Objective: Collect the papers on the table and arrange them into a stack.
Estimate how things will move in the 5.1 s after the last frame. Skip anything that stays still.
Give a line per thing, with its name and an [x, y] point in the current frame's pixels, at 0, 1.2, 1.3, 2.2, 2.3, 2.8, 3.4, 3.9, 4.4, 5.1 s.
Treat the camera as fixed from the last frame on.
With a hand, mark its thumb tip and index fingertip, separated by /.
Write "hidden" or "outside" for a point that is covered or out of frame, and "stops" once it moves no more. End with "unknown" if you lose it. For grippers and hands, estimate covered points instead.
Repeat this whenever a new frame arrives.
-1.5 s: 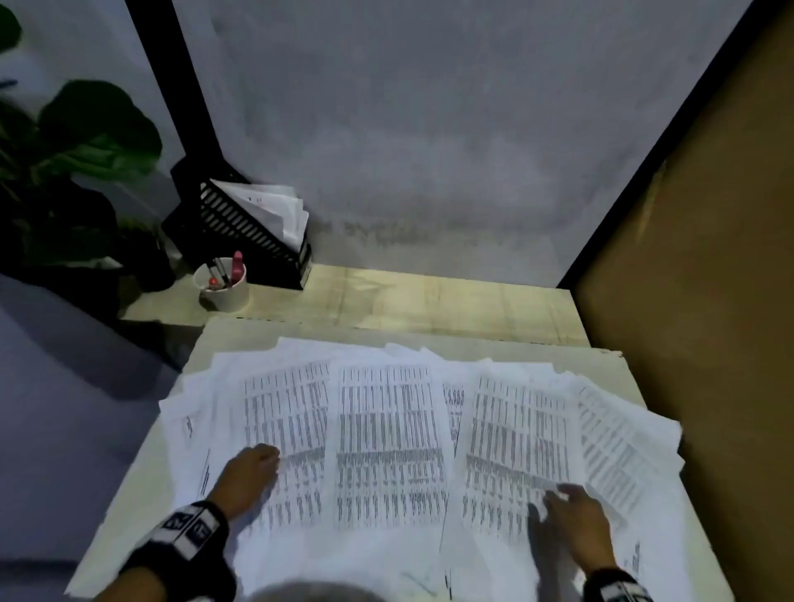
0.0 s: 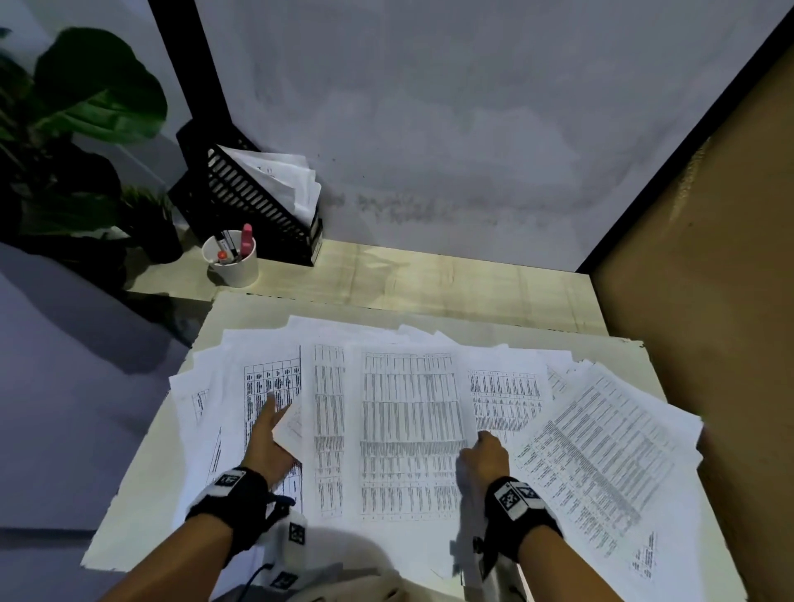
stack of printed papers: [399, 441] [373, 330] [386, 300] [404, 333] [395, 352] [404, 335] [372, 368] [360, 376] [356, 372] [348, 383]
bunch of sheets with light tables: [595, 459] [595, 459] [595, 459] [595, 459] [595, 459] [595, 459] [600, 455] [595, 462] [495, 453] [519, 442]
left hand: [285, 388]/[314, 401] [318, 311]/[320, 320] [320, 290]/[317, 308] [358, 333]/[349, 322] [361, 340]/[347, 322] [362, 361]/[363, 357] [329, 351]/[325, 368] [314, 362]/[312, 378] [312, 357]/[312, 365] [304, 368]/[302, 378]
right hand: [472, 452]/[470, 442] [435, 348]/[450, 332] [430, 335]/[437, 329] [444, 334]/[453, 314] [441, 336]/[451, 314] [440, 353]/[437, 353] [589, 498]/[661, 530] [580, 488]/[662, 519] [538, 479]/[557, 479] [557, 488]/[574, 486]

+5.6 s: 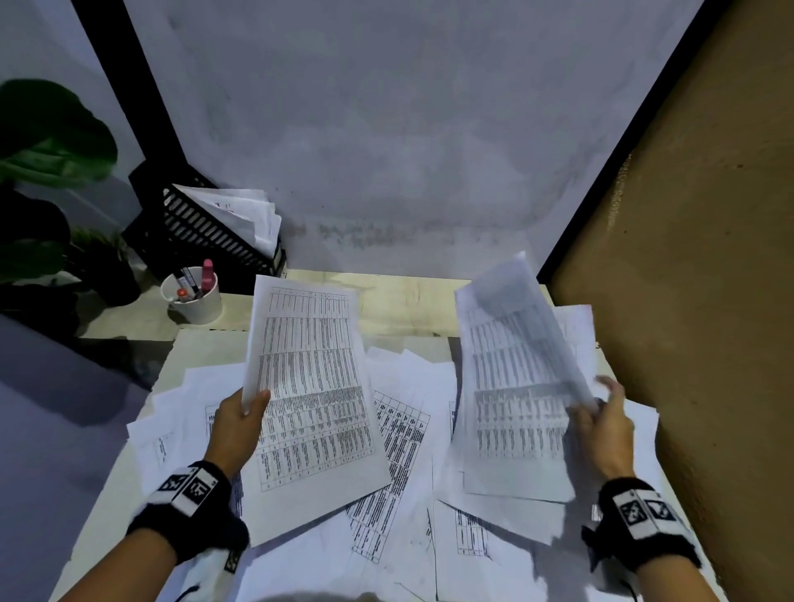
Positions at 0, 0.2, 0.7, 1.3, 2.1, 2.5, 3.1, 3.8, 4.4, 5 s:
stack of printed papers: [313, 403] [322, 399] [397, 393] [394, 365] [407, 385] [411, 402] [425, 396] [431, 393] [434, 405] [429, 419]
bunch of sheets with light tables: [521, 391] [547, 331] [413, 344] hidden hidden hidden hidden hidden hidden hidden
bunch of sheets with dark tables: [216, 420] [216, 420] [216, 420] [216, 420] [256, 473] [259, 470] [261, 472] [272, 467] [239, 422] [184, 288]
left hand: [266, 389]/[267, 388] [275, 382]/[276, 377] [333, 350]/[356, 367] [348, 351]/[356, 347] [229, 468]/[217, 454] [213, 493]/[163, 477] [226, 495]/[175, 490] [251, 468]/[236, 466] [201, 430]/[196, 445] [146, 326]/[152, 328]
right hand: [578, 401]/[594, 376] [601, 355]/[609, 328] [462, 375]/[465, 378] [429, 360]/[430, 350] [441, 397]/[447, 395] [448, 406]/[454, 417] [462, 405]/[467, 416] [467, 400]/[470, 408] [469, 410]/[472, 420] [469, 415]/[473, 425]

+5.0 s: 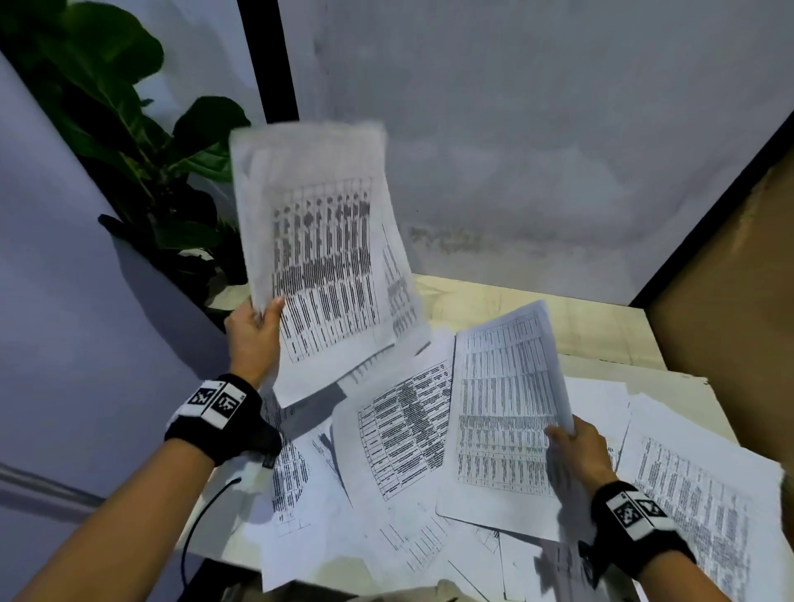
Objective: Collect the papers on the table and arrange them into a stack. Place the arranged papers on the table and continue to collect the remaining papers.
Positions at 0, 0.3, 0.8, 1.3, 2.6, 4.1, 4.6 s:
stack of printed papers: [506, 422] [528, 390] [563, 314] [480, 311] [460, 382] [456, 330] [440, 338]
bunch of sheets with dark tables: [323, 261] [343, 240] [467, 319] [466, 278] hidden hidden hidden
fanned bunch of printed sheets: [692, 503] [692, 503] [692, 503] [692, 503] [692, 503] [678, 528] [600, 522]
left hand: [278, 294]/[282, 297] [310, 275]/[304, 271] [413, 328]/[407, 313] [412, 297]/[407, 293] [437, 337]/[425, 319] [410, 341]/[402, 362] [394, 350]/[388, 372]
right hand: [550, 426]/[553, 436] [567, 390]/[567, 399] [573, 356]/[572, 366] [532, 329]/[527, 330] [503, 351]/[506, 336] [688, 556]/outside [662, 533]/[682, 546]

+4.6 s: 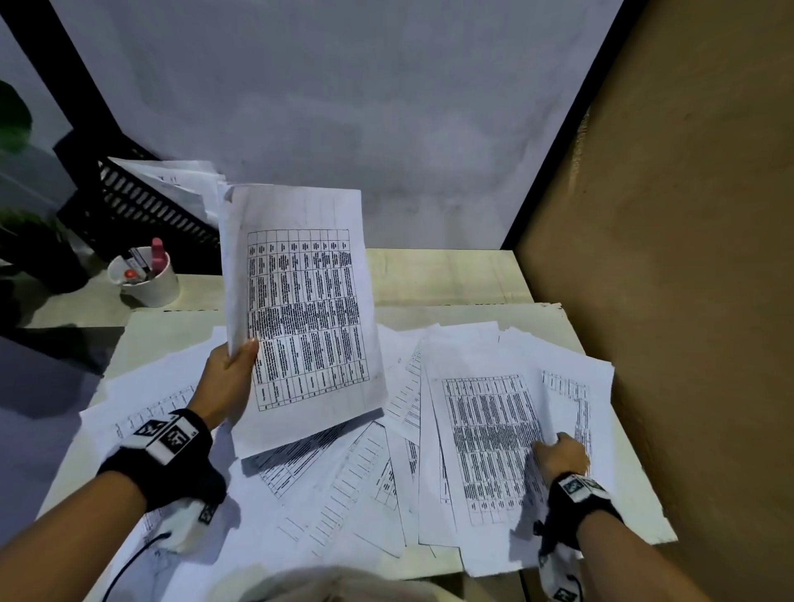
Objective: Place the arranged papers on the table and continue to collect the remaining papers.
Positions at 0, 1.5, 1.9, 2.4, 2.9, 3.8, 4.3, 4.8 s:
stack of printed papers: [304, 317] [300, 349] [314, 336] [338, 280] [339, 284] [313, 277] [321, 281] [322, 326]
fanned bunch of printed sheets: [490, 447] [495, 305] [387, 318] [345, 290] hidden hidden hidden hidden
left hand: [253, 339]/[249, 364] [270, 362]/[270, 377] [284, 358]/[291, 340] [269, 303]/[265, 281] [269, 320]/[254, 315] [248, 294]/[211, 301] [253, 292]/[229, 283] [283, 319]/[270, 311]
right hand: [532, 444]/[548, 449] [525, 346]/[532, 338] [434, 359]/[464, 357] [393, 320]/[406, 306] [388, 307]/[395, 316] [402, 322]/[403, 311] [373, 299]/[383, 283] [365, 331]/[370, 315]

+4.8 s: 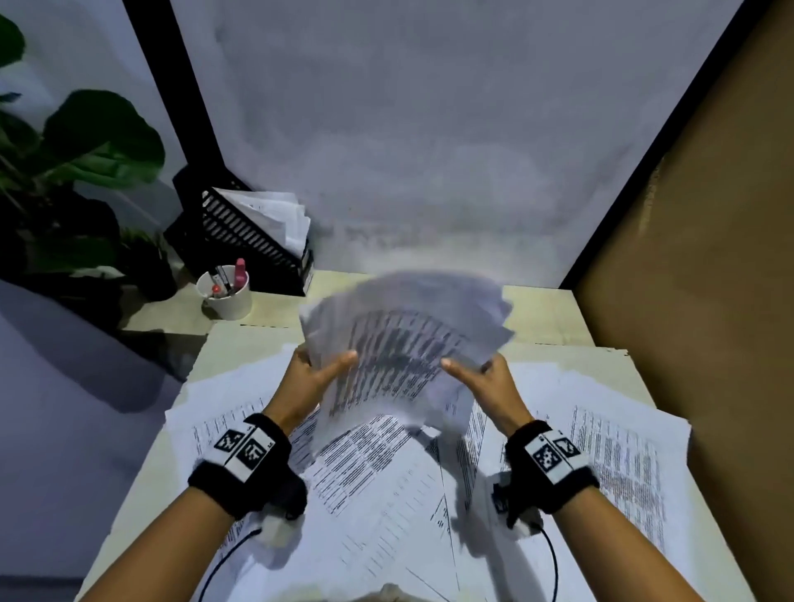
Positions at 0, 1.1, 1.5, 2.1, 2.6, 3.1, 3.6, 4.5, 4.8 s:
stack of printed papers: [399, 354] [375, 358] [376, 365] [382, 374] [402, 358] [391, 327] [378, 329] [376, 350] [372, 346]
loose bunch of printed sheets: [614, 472] [614, 472] [614, 472] [614, 472] [614, 472] [614, 472] [600, 475] [599, 453] [611, 409]
left hand: [368, 345]/[355, 336] [342, 344]/[336, 316] [339, 339]/[340, 314] [351, 370]/[340, 350] [368, 382]/[361, 389] [345, 360]/[337, 382] [336, 368]/[328, 395] [335, 388]/[328, 412] [328, 385]/[320, 412]
right hand: [438, 362]/[443, 347] [435, 336]/[440, 322] [433, 311]/[437, 304] [426, 350]/[427, 355] [441, 353]/[442, 357] [557, 433]/[584, 434] [612, 521]/[661, 537] [636, 480]/[630, 479] [673, 434]/[656, 400]

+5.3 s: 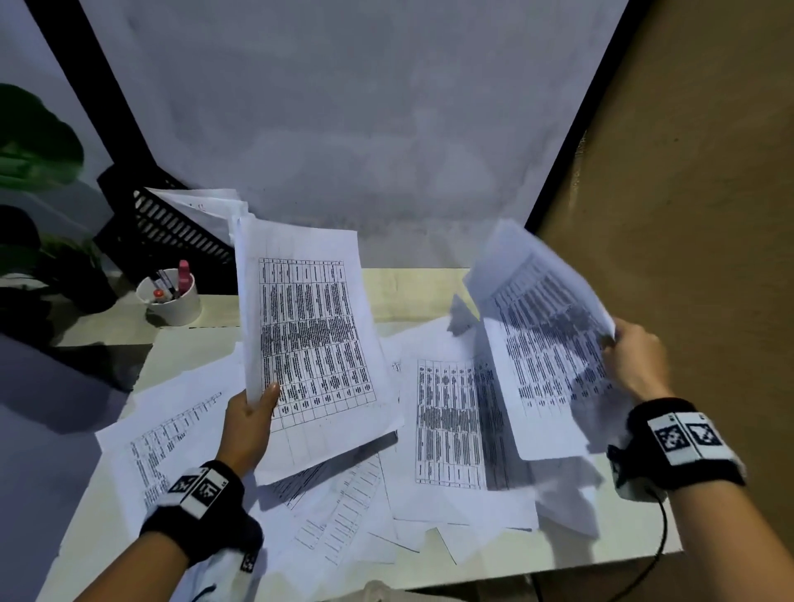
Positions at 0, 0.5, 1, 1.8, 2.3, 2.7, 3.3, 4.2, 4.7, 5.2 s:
stack of printed papers: [313, 341] [323, 343] [331, 342] [349, 320] [340, 310] [361, 303] [395, 290] [381, 311] [377, 327] [368, 343]
loose bunch of printed sheets: [546, 341] [563, 372] [578, 340] [562, 197] [453, 262] [419, 298] [415, 266] hidden hidden hidden
left hand: [276, 383]/[268, 409] [283, 383]/[272, 408] [290, 382]/[279, 408] [317, 357]/[309, 379] [323, 404]/[317, 371] unknown
right hand: [611, 343]/[600, 325] [618, 394]/[618, 389] [642, 357]/[638, 349] [647, 220]/[650, 213] [517, 276]/[517, 278] [460, 337]/[470, 351] [467, 309]/[488, 325] [410, 340]/[418, 335] [398, 340]/[413, 333] [405, 299]/[425, 301]

